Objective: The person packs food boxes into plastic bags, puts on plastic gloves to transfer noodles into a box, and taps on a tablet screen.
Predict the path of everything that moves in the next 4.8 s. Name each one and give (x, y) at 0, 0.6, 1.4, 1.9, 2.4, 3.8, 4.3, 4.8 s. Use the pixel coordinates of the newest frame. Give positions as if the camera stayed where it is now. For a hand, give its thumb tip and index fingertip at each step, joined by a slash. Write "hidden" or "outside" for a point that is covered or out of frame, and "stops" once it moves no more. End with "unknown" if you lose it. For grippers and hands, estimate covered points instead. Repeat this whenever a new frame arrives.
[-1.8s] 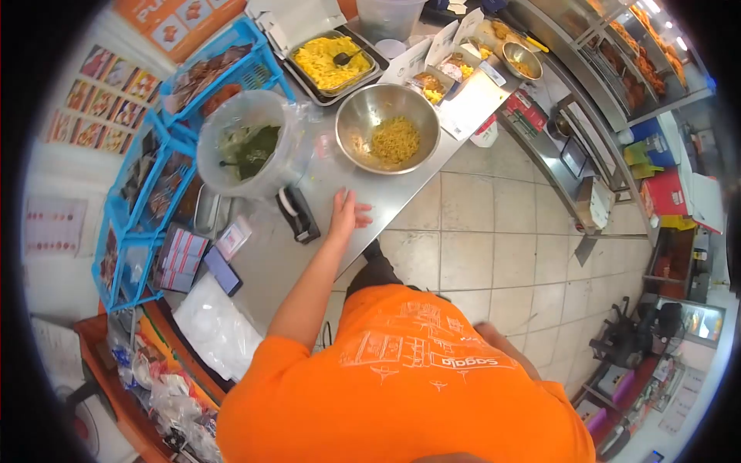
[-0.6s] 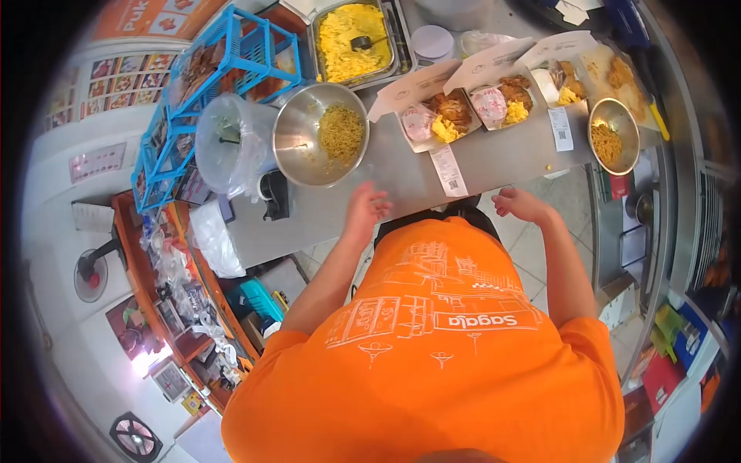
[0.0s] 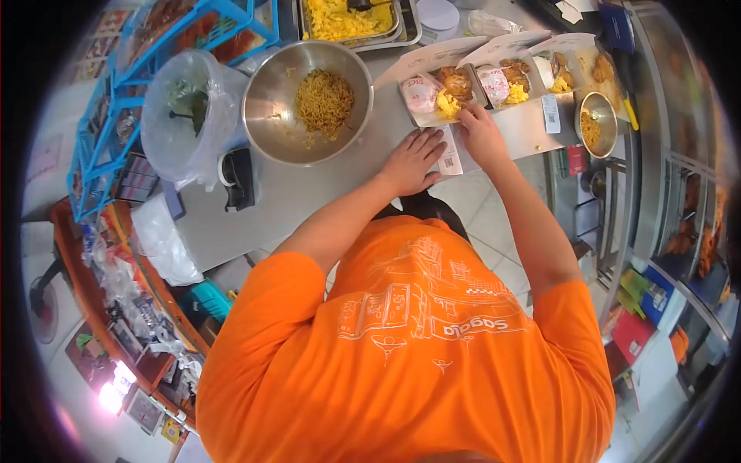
orange Mang Katsu food box: (442, 95) (408, 134) (412, 136) (401, 137) (408, 142) (411, 145) (407, 150) (380, 165)
orange Mang Katsu food box: (507, 83) (507, 83) (507, 83) (507, 83) (507, 83) (507, 83) (507, 83) (471, 95)
white paper order receipt: (448, 154) (389, 186) (385, 185) (382, 184) (382, 184) (382, 184) (374, 195) (364, 199)
left hand: (438, 173)/(443, 144) (377, 192)/(387, 171) (404, 159)/(392, 135) (386, 140)/(363, 126) (385, 139)/(369, 123) (391, 162)/(412, 146) (388, 177)/(406, 155) (369, 187)/(380, 168)
right hand: (463, 127)/(459, 118) (438, 162)/(435, 151) (440, 141)/(454, 120) (431, 129)/(437, 110) (440, 134)/(451, 128) (431, 169)/(422, 145) (447, 148)/(455, 118) (452, 110)/(455, 92)

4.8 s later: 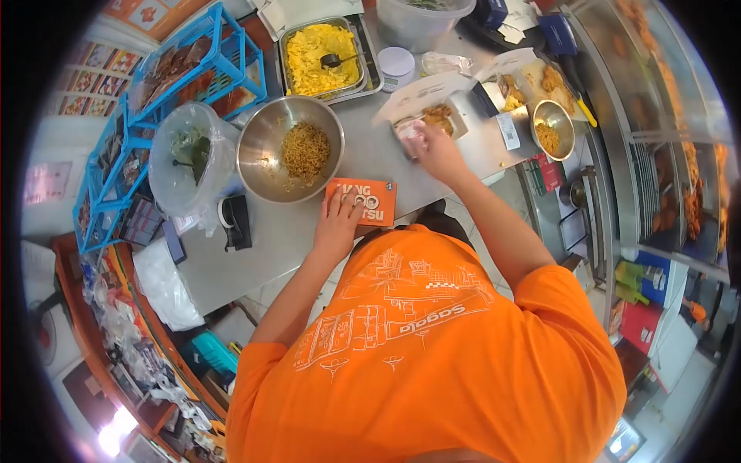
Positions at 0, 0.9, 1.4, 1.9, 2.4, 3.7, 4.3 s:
orange Mang Katsu food box: (431, 127) (441, 142) (452, 146) (468, 148) (464, 148) (424, 154) (421, 154)
white paper order receipt: (350, 236) (332, 243) stops
left hand: (353, 222)/(361, 203) (433, 151)/(410, 136) (429, 154)/(408, 148) (456, 168)/(449, 138) (451, 177)/(460, 149) (230, 244)/(237, 244) (233, 222)/(228, 226)
right hand: (416, 143)/(417, 127) (463, 139)/(464, 125) (477, 136)/(477, 136) (478, 163)/(470, 130) (474, 165)/(463, 145) (441, 181)/(429, 161) (434, 181)/(425, 161)

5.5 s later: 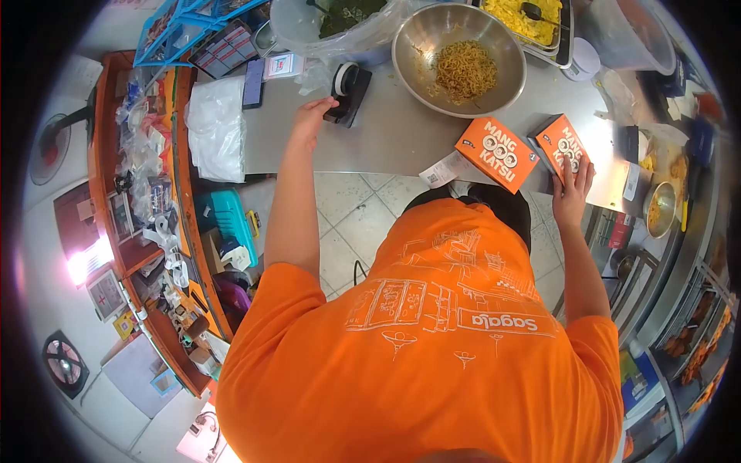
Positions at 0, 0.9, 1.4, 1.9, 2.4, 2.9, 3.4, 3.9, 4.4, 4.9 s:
orange Mang Katsu food box: (560, 147) (567, 142) (575, 143) stops
left hand: (333, 100)/(334, 102) (413, 142)/(416, 144) (554, 160)/(556, 166) (546, 157)/(546, 169) (391, 140)/(395, 136) (341, 100)/(340, 104) (328, 132)/(329, 131) (453, 170)/(453, 173) (475, 173)/(475, 180) (457, 195)/(459, 170)
right hand: (557, 177)/(564, 157) (565, 171)/(571, 148) (566, 168)/(563, 148) (567, 167)/(561, 148) (513, 195)/(516, 162) (498, 178)/(494, 153) (499, 178)/(495, 154) (494, 179)/(496, 153) (493, 178)/(482, 158) (489, 180)/(495, 144)

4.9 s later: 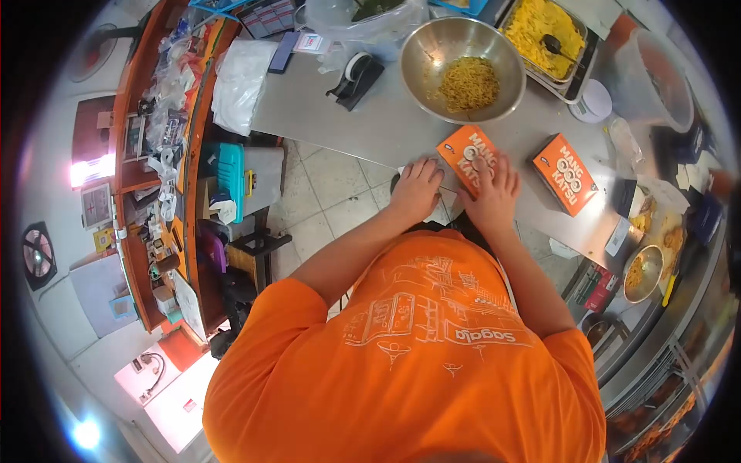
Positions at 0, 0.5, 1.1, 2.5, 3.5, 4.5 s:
orange Mang Katsu food box: (475, 160) (407, 186) (289, 94) (290, 99) stops
white paper order receipt: (421, 168) (344, 130) (226, 82) (279, 99) (277, 93) (286, 93)
left hand: (433, 199)/(441, 176) (333, 163)/(343, 145) (230, 84)/(229, 68) (281, 107)/(286, 79) (283, 110)/(279, 68) (259, 74)/(259, 59)
right hand: (466, 191)/(479, 156) (397, 204)/(418, 165) (280, 111)/(290, 90) (356, 119)/(360, 116) (276, 101)/(293, 104) (296, 94)/(314, 85)

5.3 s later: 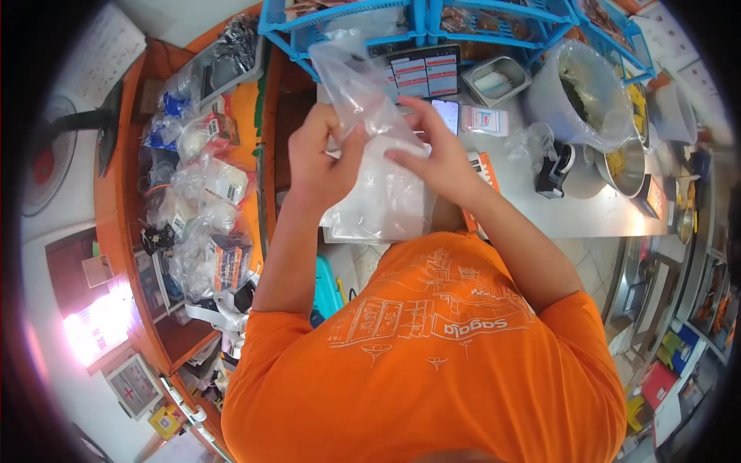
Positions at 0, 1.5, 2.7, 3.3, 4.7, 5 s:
clear plastic bag: (368, 116) (594, 331) (553, 288) (601, 274) (601, 219) (596, 251)
left hand: (360, 129)/(344, 131) (587, 329)/(586, 322) (569, 267)/(568, 254) (595, 258)/(596, 239) (587, 241)/(582, 248) (612, 224)/(605, 231)
right hand: (393, 160)/(405, 99) (613, 332)/(624, 316) (576, 266)/(576, 259) (622, 280)/(639, 254) (631, 274)/(636, 266) (646, 208)/(656, 182)

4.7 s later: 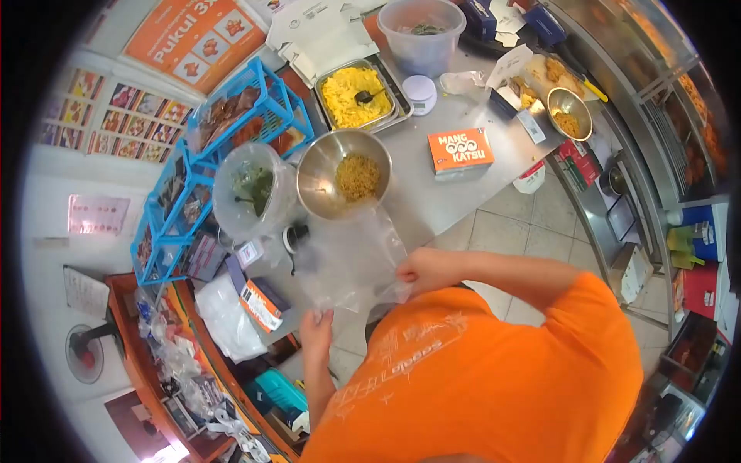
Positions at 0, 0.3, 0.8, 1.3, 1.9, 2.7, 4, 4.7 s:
orange Mang Katsu food box: (460, 152) (450, 152) (456, 156) (261, 324) (208, 334) (199, 349) (236, 328) (235, 332)
clear plastic bag: (351, 260) (361, 289) (318, 286) (274, 309) (198, 332) (195, 352) (235, 333) (233, 336)
left hand: (307, 306)/(306, 314) (296, 285)/(298, 295) (273, 298)/(284, 306) (244, 307)/(250, 323) (181, 341)/(190, 346) (187, 345)/(192, 348) (230, 340)/(232, 338) (217, 329)/(221, 328)
right hand: (407, 294)/(417, 277) (460, 168)/(444, 132) (454, 171)/(431, 126) (283, 347)/(245, 318) (223, 346)/(192, 334) (203, 354)/(200, 353) (237, 327)/(234, 305) (237, 340)/(246, 329)

